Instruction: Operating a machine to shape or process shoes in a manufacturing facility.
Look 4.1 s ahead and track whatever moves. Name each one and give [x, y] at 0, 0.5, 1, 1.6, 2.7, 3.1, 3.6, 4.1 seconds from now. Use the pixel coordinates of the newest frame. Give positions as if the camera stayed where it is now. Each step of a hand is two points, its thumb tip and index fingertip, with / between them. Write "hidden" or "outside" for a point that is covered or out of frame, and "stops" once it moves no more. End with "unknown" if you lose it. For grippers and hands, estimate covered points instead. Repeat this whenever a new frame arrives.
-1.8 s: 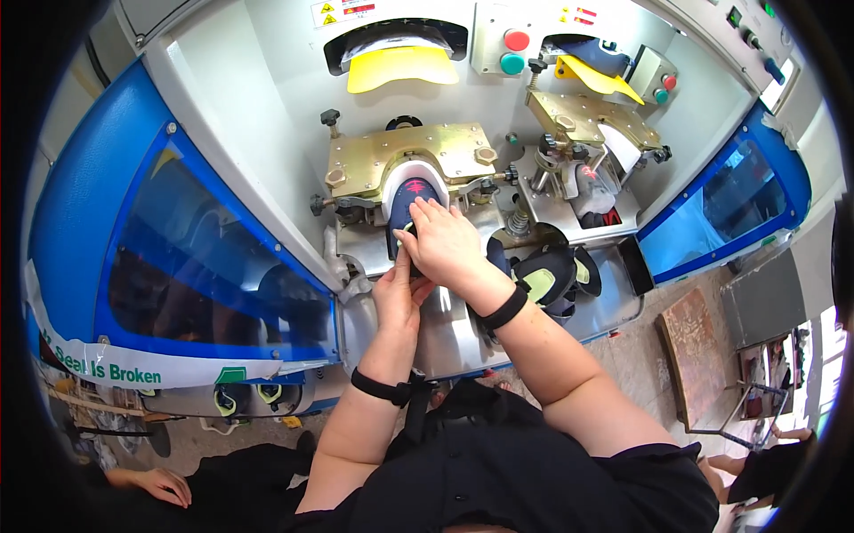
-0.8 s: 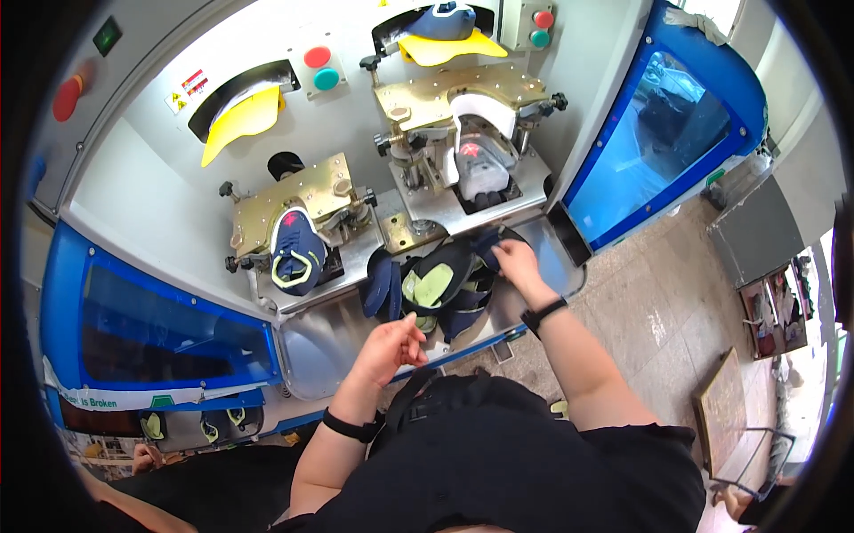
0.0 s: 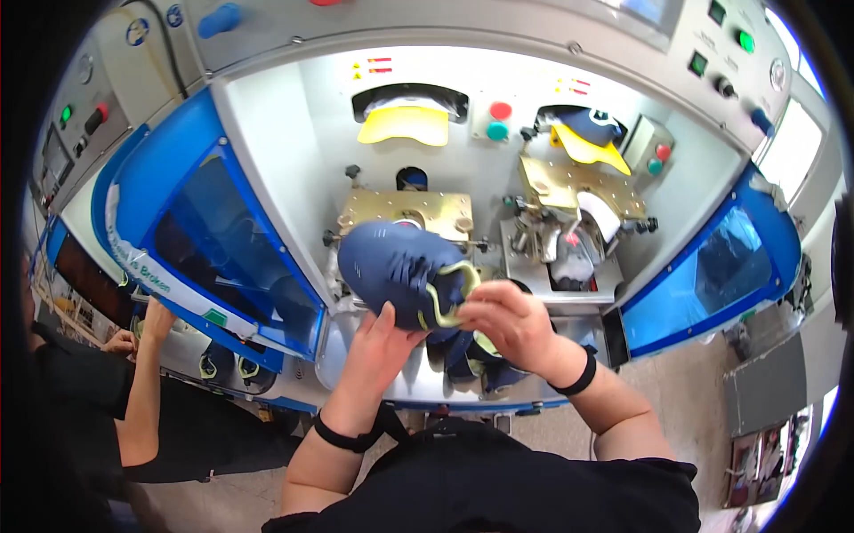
navy shoe upper with lime lining: [404, 273] [397, 103] [413, 104] stops
navy shoe upper with lime lining: hidden hidden hidden [559, 488] [552, 482] [597, 466] [576, 442] [379, 377]
left hand: [384, 300]/[408, 277] [331, 346]/[355, 337] [416, 374]/[429, 381] [479, 412]/[477, 393] [436, 375]/[428, 367] [461, 392]/[456, 383] [500, 425]/[498, 397] [363, 400]/[356, 382]
right hand: [465, 319]/[463, 307] [397, 110]/[409, 87] [493, 198]/[486, 183] [547, 520]/[543, 520] [558, 501]/[548, 494] [598, 482]/[588, 475] [579, 473]/[570, 462] [402, 431]/[415, 394]

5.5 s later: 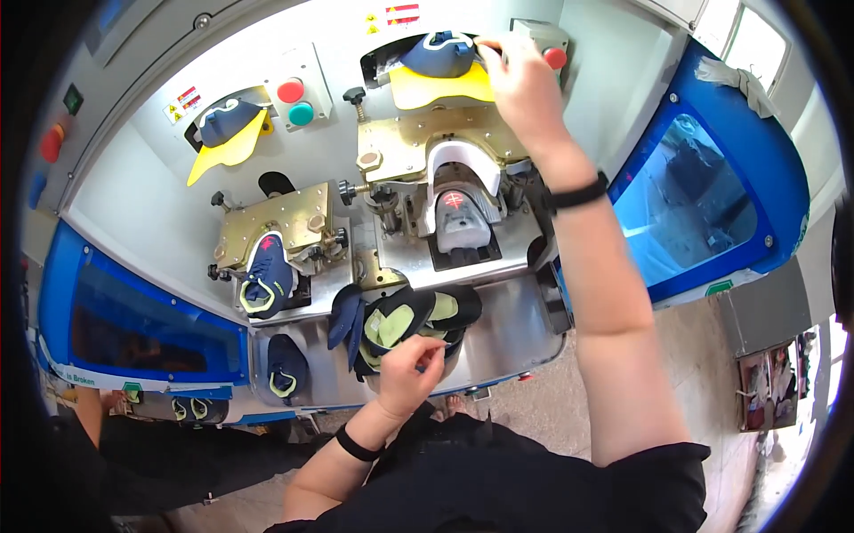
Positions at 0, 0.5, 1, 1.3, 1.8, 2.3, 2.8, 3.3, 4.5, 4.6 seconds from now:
navy shoe upper with lime lining: [439, 55] [473, 196] [454, 226] [455, 223] [457, 220] [456, 219] [454, 221] [454, 223] [460, 234] [460, 234]
left hand: [442, 352]/[442, 345] [430, 331]/[441, 322] [447, 263]/[458, 265] [446, 260]/[457, 263] [443, 257]/[454, 259] [446, 258]/[456, 259] [448, 260]/[459, 264] [448, 258]/[461, 268] [401, 335]/[416, 348] [399, 339]/[411, 350]
right hand: [487, 49]/[488, 41] [480, 256]/[487, 242] [454, 264]/[461, 233] [446, 256]/[448, 227] [449, 252]/[449, 227] [450, 250]/[451, 226] [446, 249]/[452, 219] [448, 248]/[452, 217] [424, 313]/[430, 323] [431, 327]/[435, 337]

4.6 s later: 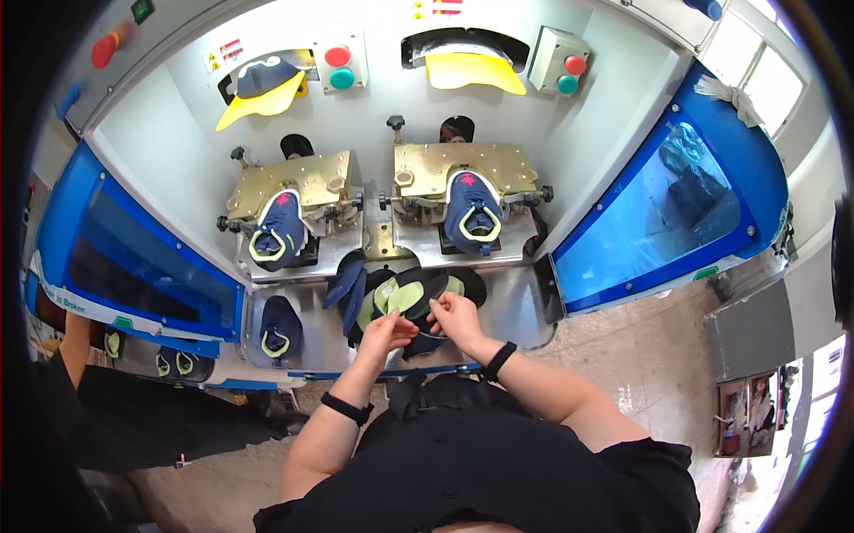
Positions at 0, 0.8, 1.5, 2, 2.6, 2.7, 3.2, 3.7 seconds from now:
navy shoe upper with lime lining: [407, 296] [434, 164] [469, 50] stops
left hand: [398, 309]/[409, 322] [376, 241]/[399, 223] [306, 324]/[329, 319] [358, 333]/[373, 331] [316, 381]/[318, 380] [311, 379]/[303, 380] [293, 363]/[278, 355] [265, 293]/[265, 287]
right hand: [430, 301]/[433, 312] [466, 222]/[469, 202] [543, 100]/[549, 90] [530, 191]/[525, 189] [460, 299]/[452, 307] [441, 305]/[433, 312] [305, 295]/[292, 285] [285, 294]/[280, 270]

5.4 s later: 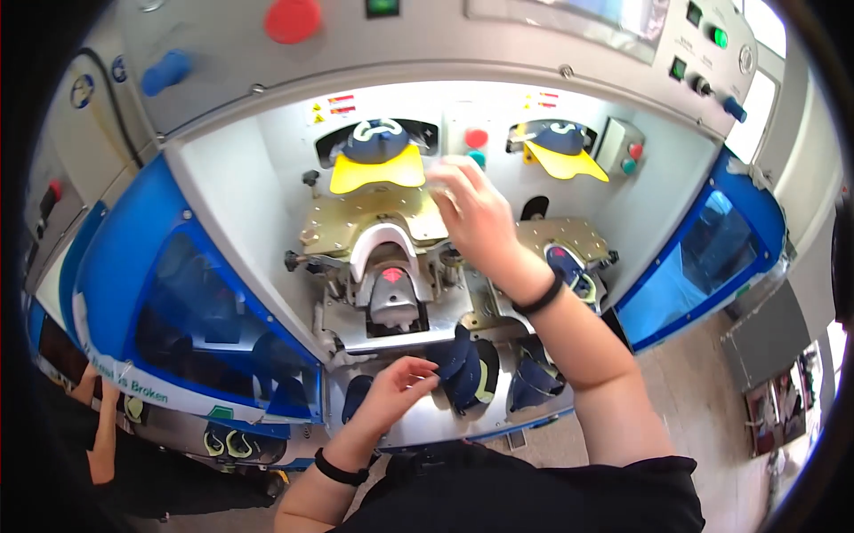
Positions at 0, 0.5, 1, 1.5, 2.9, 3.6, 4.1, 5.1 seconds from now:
navy shoe upper with lime lining: [375, 141] [381, 227] [389, 300] [391, 297] [391, 306] stops
navy shoe upper with lime lining: [478, 376] hidden hidden hidden hidden [494, 382] [447, 318] [373, 141]
left hand: [433, 384]/[433, 370] [363, 362]/[380, 349] [381, 333]/[391, 327] [379, 327]/[389, 324] [376, 332]/[388, 332] [465, 411]/[480, 393] [422, 340]/[436, 327] [340, 372]/[353, 368]
right hand: [454, 207]/[451, 189] [385, 284]/[395, 277] [384, 334]/[385, 300] [382, 323]/[380, 301] [390, 321]/[393, 300] [505, 389]/[513, 382] [503, 387]/[531, 348] [458, 206]/[455, 194]

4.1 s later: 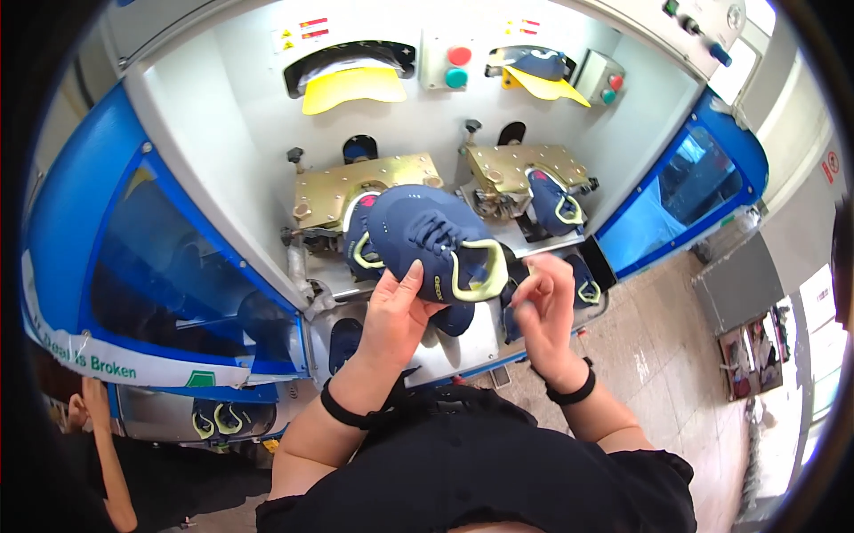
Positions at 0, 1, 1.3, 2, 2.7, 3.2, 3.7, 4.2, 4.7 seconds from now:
navy shoe upper with lime lining: [554, 201] [554, 201] [554, 201] [554, 201] [554, 201] [554, 201] [560, 202] [563, 202] [576, 238]
navy shoe upper with lime lining: [434, 244] [347, 67] stops
left hand: [415, 264]/[428, 249] [326, 313]/[339, 307] [398, 301]/[411, 300] [491, 299]/[498, 307] [502, 358]/[480, 315] [465, 379]/[463, 335] unknown
right hand: [510, 305]/[537, 260] [439, 127]/[435, 115] [472, 181]/[462, 176] [614, 291]/[609, 286] [576, 289]/[582, 288] [543, 246]/[550, 227] [545, 237]/[558, 227] [542, 239]/[557, 229] [559, 283]/[570, 273]

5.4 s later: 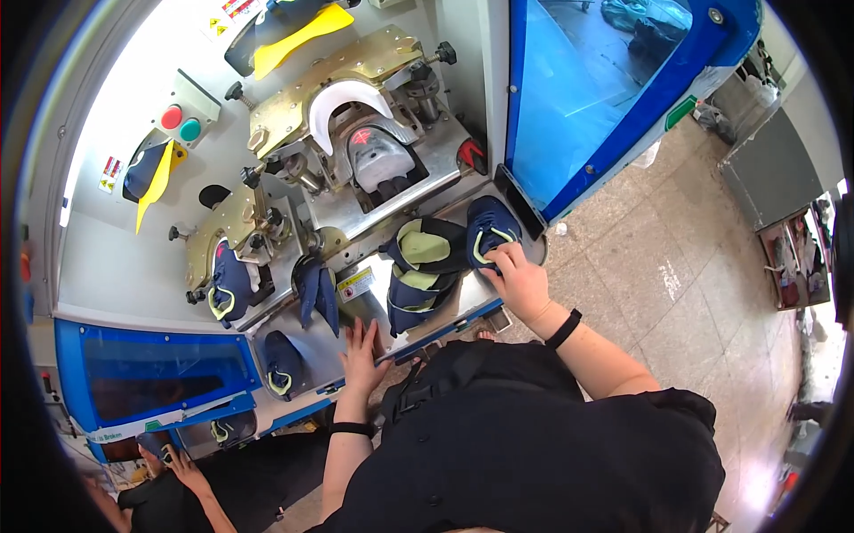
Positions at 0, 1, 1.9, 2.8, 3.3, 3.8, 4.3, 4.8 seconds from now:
navy shoe upper with lime lining: [491, 232] [413, 260] [413, 260] [413, 260] [413, 260] [413, 260] [413, 260] hidden
navy shoe upper with lime lining: [287, 17] [287, 17] [362, 174] [367, 160] [366, 158] [370, 160] [367, 166] [351, 172]
navy shoe upper with lime lining: [314, 292] [314, 292] [314, 292] [314, 292] [314, 292] [314, 292] [314, 292] [336, 301]
left hand: [390, 365]/[374, 322] [387, 360]/[382, 331] [374, 227]/[392, 215] [373, 182]/[401, 190] [376, 183]/[402, 193] [380, 186]/[405, 197] [380, 248]/[381, 250] [329, 337]/[322, 319]
right hand: [487, 270]/[491, 257] [415, 155]/[419, 137] [398, 212]/[397, 198] [370, 177]/[362, 164] [366, 174]/[362, 162] [368, 170]/[364, 161] [375, 167]/[369, 159] [366, 224]/[344, 213]

